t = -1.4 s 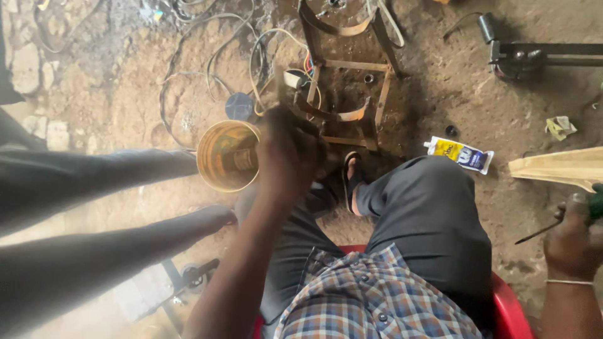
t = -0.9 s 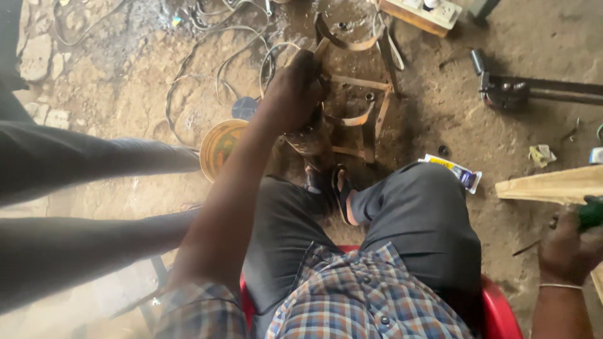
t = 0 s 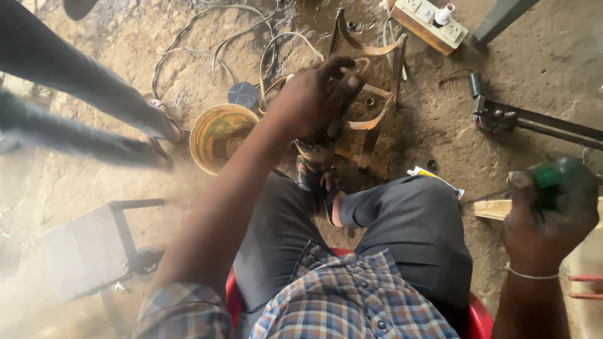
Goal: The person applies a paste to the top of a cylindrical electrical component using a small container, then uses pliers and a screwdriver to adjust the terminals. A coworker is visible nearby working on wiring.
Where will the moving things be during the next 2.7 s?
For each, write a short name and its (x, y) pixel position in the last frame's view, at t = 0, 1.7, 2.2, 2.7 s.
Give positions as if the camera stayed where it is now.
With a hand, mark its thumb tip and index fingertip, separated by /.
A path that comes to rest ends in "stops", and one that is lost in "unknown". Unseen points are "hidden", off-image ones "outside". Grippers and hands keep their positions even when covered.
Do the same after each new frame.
green-handled screwdriver: (537, 181) (285, 232) (264, 221) hidden
left hand: (359, 81)/(351, 60) (308, 209)/(301, 196) (295, 196)/(284, 199) (308, 193)/(317, 176)
right hand: (515, 166)/(534, 177) (576, 271)/(599, 276) (563, 193)/(593, 156) (223, 314)/(157, 309)

